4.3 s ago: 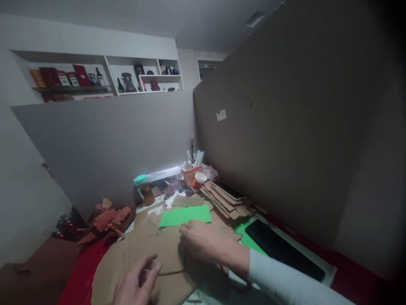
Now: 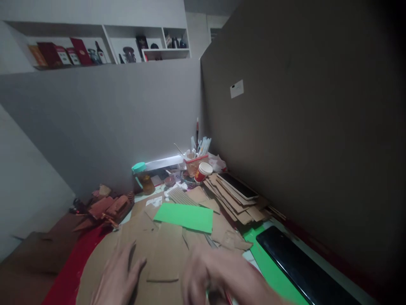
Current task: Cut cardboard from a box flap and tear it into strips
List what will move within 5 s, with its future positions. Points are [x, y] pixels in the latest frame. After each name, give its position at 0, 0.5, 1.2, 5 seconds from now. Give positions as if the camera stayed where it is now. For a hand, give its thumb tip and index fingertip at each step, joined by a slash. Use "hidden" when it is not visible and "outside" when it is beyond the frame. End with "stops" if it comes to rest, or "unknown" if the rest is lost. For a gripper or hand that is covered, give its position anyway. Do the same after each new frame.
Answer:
green paper strip: [184, 217] [173, 215] [180, 234] [155, 254]
large flattened cardboard box: [155, 254] [155, 254] [136, 266] [127, 291]
left hand: [139, 252]/[132, 245] [162, 252]/[160, 236] [181, 231]/[178, 222] outside
right hand: [186, 264]/[184, 246] [187, 222]/[189, 212] [191, 229]/[194, 224] outside

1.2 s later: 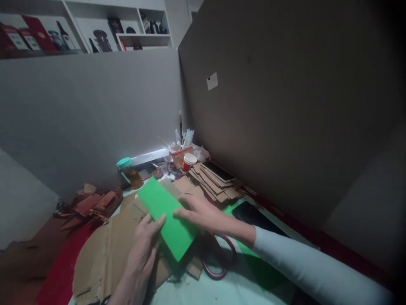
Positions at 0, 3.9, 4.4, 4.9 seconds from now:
green paper strip: [166, 216] [145, 235] stops
red-handled scissors: [217, 254] outside outside outside
flat brown cardboard strip: [195, 265] outside outside outside
large flattened cardboard box: [127, 246] [120, 265] stops
left hand: [168, 214]/[166, 208] outside/[109, 284] outside/[106, 293] [123, 302]/[136, 300]
right hand: [175, 211]/[179, 207] [243, 291]/outside outside [274, 298]/outside

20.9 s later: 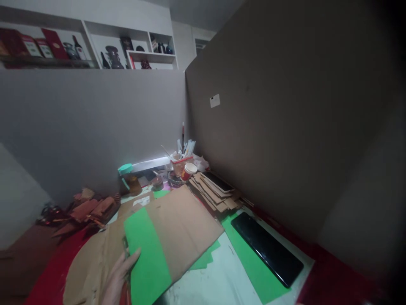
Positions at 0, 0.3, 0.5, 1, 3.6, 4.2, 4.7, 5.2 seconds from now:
green paper strip: [147, 256] [144, 256] [153, 250] [171, 246] hidden hidden [228, 186] [228, 186]
red-handled scissors: [127, 269] [126, 291] [132, 271] [146, 273] [186, 149] [180, 153] stops
left hand: [140, 247]/[138, 247] [140, 246]/[138, 239] [145, 245]/[144, 238] [153, 247]/[157, 237] unknown

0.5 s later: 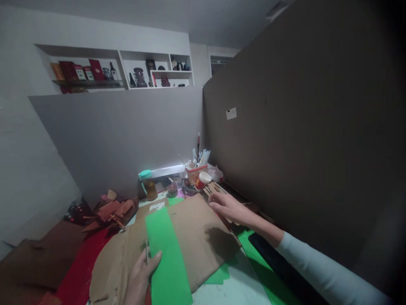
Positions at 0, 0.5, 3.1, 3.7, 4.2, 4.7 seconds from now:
green paper strip: [167, 257] [185, 256] hidden hidden [244, 198] [244, 198]
red-handled scissors: [148, 275] [161, 278] [200, 158] [195, 162] stops
left hand: [161, 250]/[160, 244] [171, 252]/[173, 243] unknown
right hand: [204, 204]/[207, 205] [215, 289]/[208, 276] [186, 171]/[185, 168] [193, 154]/[193, 150] [147, 244]/[148, 237] [146, 222]/[149, 218]

